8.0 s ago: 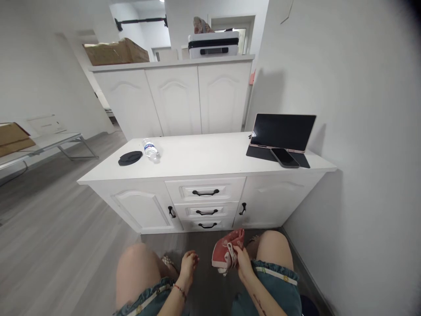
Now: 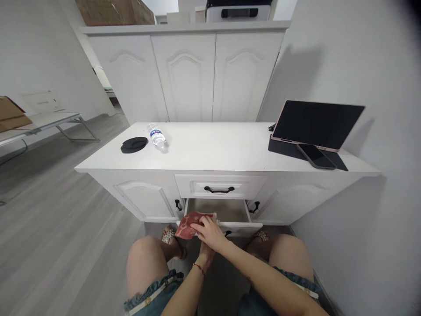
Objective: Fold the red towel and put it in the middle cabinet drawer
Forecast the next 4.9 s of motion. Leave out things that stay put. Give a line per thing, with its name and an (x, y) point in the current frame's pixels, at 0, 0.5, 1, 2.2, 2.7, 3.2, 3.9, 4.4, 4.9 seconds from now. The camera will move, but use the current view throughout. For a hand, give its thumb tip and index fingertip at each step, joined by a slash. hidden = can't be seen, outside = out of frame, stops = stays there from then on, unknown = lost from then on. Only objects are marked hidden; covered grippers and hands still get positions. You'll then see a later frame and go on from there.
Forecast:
red patterned towel: (192, 224) (189, 216) (206, 219) (247, 228) (248, 231) (232, 237) (212, 238) (203, 233) (194, 229)
right hand: (198, 233)/(191, 225) (192, 231)/(186, 227) (208, 233)/(203, 229) (240, 236)/(241, 230) (238, 232)/(239, 231) (232, 230)/(230, 233) (213, 238)/(217, 239) unknown

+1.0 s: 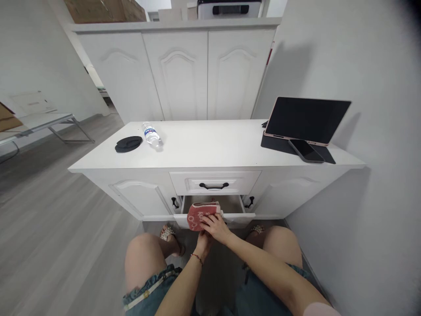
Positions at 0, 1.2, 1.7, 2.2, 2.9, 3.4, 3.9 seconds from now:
red patterned towel: (202, 215) (242, 223) (243, 225) (228, 231) (208, 233) (200, 229) (191, 225)
left hand: (211, 224)/(211, 221) (211, 225)/(211, 229) (212, 226)/(211, 229) (211, 226)/(211, 228) (201, 249)/(199, 246) unknown
right hand: (205, 228)/(199, 225) (235, 230)/(236, 224) (233, 226)/(235, 226) (228, 225)/(226, 228) (210, 233)/(213, 234) unknown

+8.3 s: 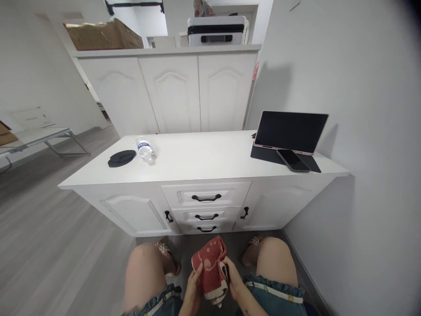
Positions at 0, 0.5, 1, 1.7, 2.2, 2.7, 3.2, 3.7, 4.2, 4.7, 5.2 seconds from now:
red patterned towel: (211, 267) (211, 266) (215, 268) (215, 267) (231, 262) (288, 218) (230, 204) (192, 216) (184, 225) (183, 210) (183, 205)
white drawer with black handle: (206, 196) (206, 196) (206, 196) (206, 196) (207, 206) (209, 218) (209, 228) (212, 241) (212, 246) stops
left hand: (203, 264)/(203, 261) (205, 268)/(199, 263) (201, 224)/(198, 221) (200, 198)/(199, 200) (200, 210)/(200, 213) (200, 223)/(201, 225) (200, 233)/(201, 235) (200, 248)/(202, 251) (200, 254)/(203, 255) stops
right hand: (220, 259)/(217, 263) (218, 260)/(214, 258) (221, 260)/(221, 258) (221, 260)/(218, 260) (241, 257)/(237, 257) (281, 218)/(283, 210) (218, 196)/(216, 190) (189, 218)/(188, 214) (198, 242)/(187, 241) (193, 217)/(186, 217) (193, 213)/(182, 212)

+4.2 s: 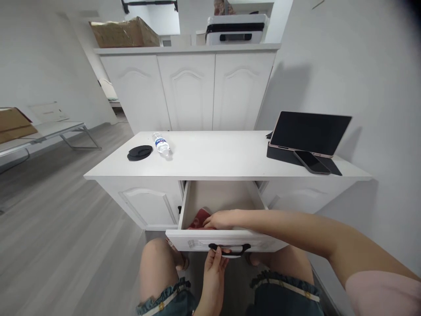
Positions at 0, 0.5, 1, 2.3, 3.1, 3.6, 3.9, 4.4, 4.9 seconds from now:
red patterned towel: (201, 219) (198, 205) (197, 201) (232, 204) (210, 219) (210, 198) (184, 207) (185, 214) (226, 212)
white drawer with black handle: (228, 241) (229, 243) (228, 244) (227, 243) (228, 241) (226, 227) (224, 222) stops
left hand: (219, 247)/(221, 249) (220, 248)/(221, 251) (219, 248)/(221, 252) (219, 248)/(221, 251) (220, 247)/(222, 250) (218, 231)/(219, 235) (219, 226)/(219, 228) (217, 212)/(218, 210) (219, 227)/(220, 223)
right hand: (216, 237)/(204, 234) (209, 213)/(201, 212) (208, 209)/(196, 207) (242, 216)/(236, 215) (224, 235)/(207, 229) (213, 202)/(203, 196) (202, 212)/(188, 205) (191, 228)/(183, 222) (235, 232)/(227, 224)

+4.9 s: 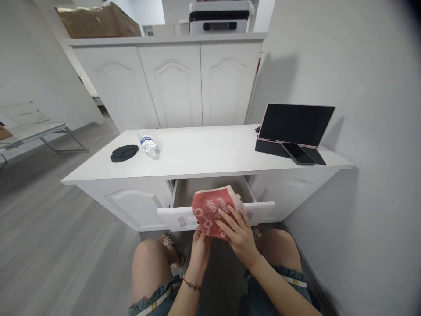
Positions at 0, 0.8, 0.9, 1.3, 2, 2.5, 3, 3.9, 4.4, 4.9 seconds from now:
red patterned towel: (214, 209) (255, 215) (253, 219) (248, 226) (251, 221) (202, 218) (176, 223) (191, 233) (225, 234) (257, 224)
left hand: (208, 224)/(209, 221) (208, 223)/(208, 225) (207, 223)/(208, 225) (207, 224)/(208, 224) (207, 224)/(208, 225) (213, 228)/(212, 223) (206, 233)/(208, 232) (204, 256)/(204, 255) (197, 246)/(196, 245) (206, 229)/(207, 229)
right hand: (223, 229)/(215, 222) (256, 234)/(247, 222) (254, 234)/(246, 222) (240, 229)/(243, 221) (233, 226)/(237, 216) (201, 231)/(194, 217) (174, 236)/(166, 223) (200, 243)/(191, 229) (228, 242)/(222, 233) (251, 235)/(257, 222)

